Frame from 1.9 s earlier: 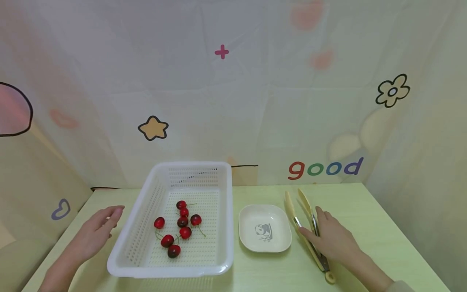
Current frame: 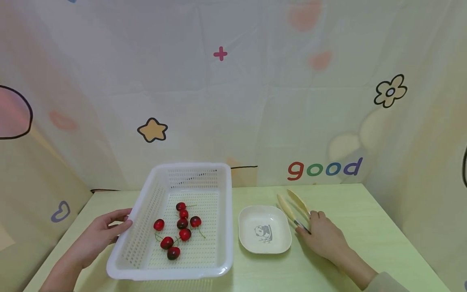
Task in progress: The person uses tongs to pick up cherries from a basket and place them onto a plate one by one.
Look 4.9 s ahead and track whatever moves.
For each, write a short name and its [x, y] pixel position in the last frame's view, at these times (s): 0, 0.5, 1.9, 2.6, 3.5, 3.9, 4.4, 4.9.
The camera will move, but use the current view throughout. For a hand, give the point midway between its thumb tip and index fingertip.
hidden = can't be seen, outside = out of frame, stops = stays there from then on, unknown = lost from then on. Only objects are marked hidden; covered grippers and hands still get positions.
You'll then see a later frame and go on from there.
yellow and steel tongs: [306, 227] [310, 218] [303, 202] [276, 190] [241, 196] [224, 201] [218, 206] [216, 209]
right hand: [302, 218] [305, 208] [292, 197] [269, 188] [238, 195] [224, 202] [218, 206] [215, 209]

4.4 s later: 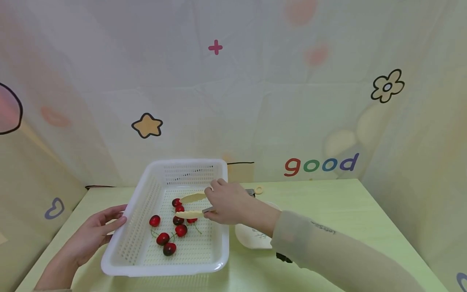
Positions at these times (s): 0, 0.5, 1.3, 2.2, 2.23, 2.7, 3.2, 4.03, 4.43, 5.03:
yellow and steel tongs: [214, 202] [213, 205] [213, 209] [214, 205] [214, 205] [216, 203] [230, 203] [264, 201] [277, 204] [283, 213]
red cherry: [192, 220] [192, 220] [191, 218] [183, 206] [183, 206] [185, 202] [196, 200] [229, 191] [245, 193] [251, 203]
right hand: [214, 202] [212, 205] [210, 207] [212, 202] [212, 202] [216, 201] [228, 202] [257, 198] [270, 201] [274, 208]

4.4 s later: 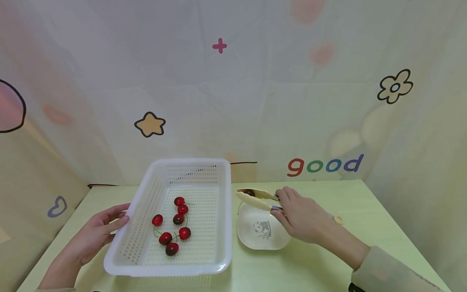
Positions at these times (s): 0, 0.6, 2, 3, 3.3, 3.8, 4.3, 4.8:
yellow and steel tongs: [281, 205] [286, 214] [289, 209] [273, 191] [264, 192] [250, 191] [231, 195] [215, 210]
red cherry: [249, 194] [254, 204] [271, 216] stops
right hand: [274, 202] [277, 209] [282, 203] [268, 190] [259, 191] [246, 190] [231, 196] [216, 210]

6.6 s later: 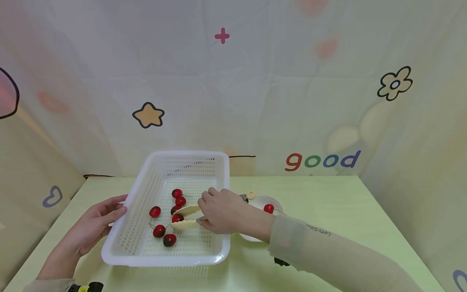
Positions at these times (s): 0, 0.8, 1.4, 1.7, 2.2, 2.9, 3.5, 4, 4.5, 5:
yellow and steel tongs: [207, 210] [214, 200] [230, 191] [243, 189] [271, 190] [289, 202] [289, 209] [289, 209] [290, 198] [286, 191]
red cherry: [177, 219] [177, 202] [191, 188] [204, 182] [232, 178] [253, 191] [254, 200] [265, 217] stops
right hand: [208, 210] [215, 199] [230, 190] [242, 187] [266, 188] [282, 199] [282, 204] [282, 204] [283, 196] [279, 190]

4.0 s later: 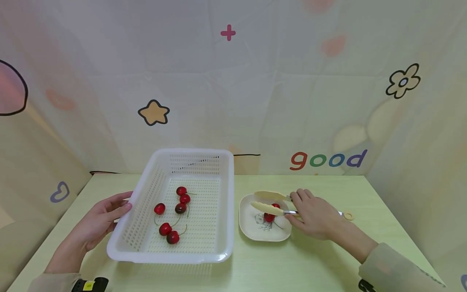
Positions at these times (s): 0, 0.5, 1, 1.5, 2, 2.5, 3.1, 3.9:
yellow and steel tongs: [294, 208] [295, 197] [291, 190] [271, 189] [249, 193] [220, 206] [212, 221] [203, 225]
right hand: [287, 203] [288, 195] [284, 189] [267, 190] [249, 195] [221, 207] [213, 219] [206, 224]

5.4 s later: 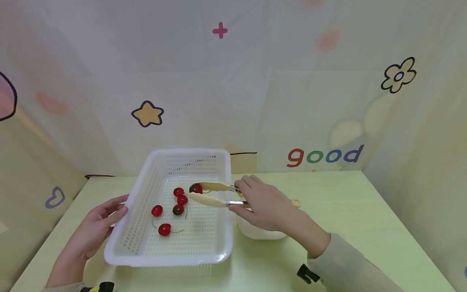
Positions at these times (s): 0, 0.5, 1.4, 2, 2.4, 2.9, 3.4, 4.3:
yellow and steel tongs: [238, 197] [266, 197] [289, 208] [288, 212] [288, 212] [285, 204] [277, 192] [240, 194]
red cherry: [196, 190] [225, 182] [252, 194] [252, 205] [250, 206] [250, 206] [250, 206] hidden
right hand: [236, 195] [259, 193] [281, 204] [280, 208] [281, 207] [278, 200] [270, 189] [237, 193]

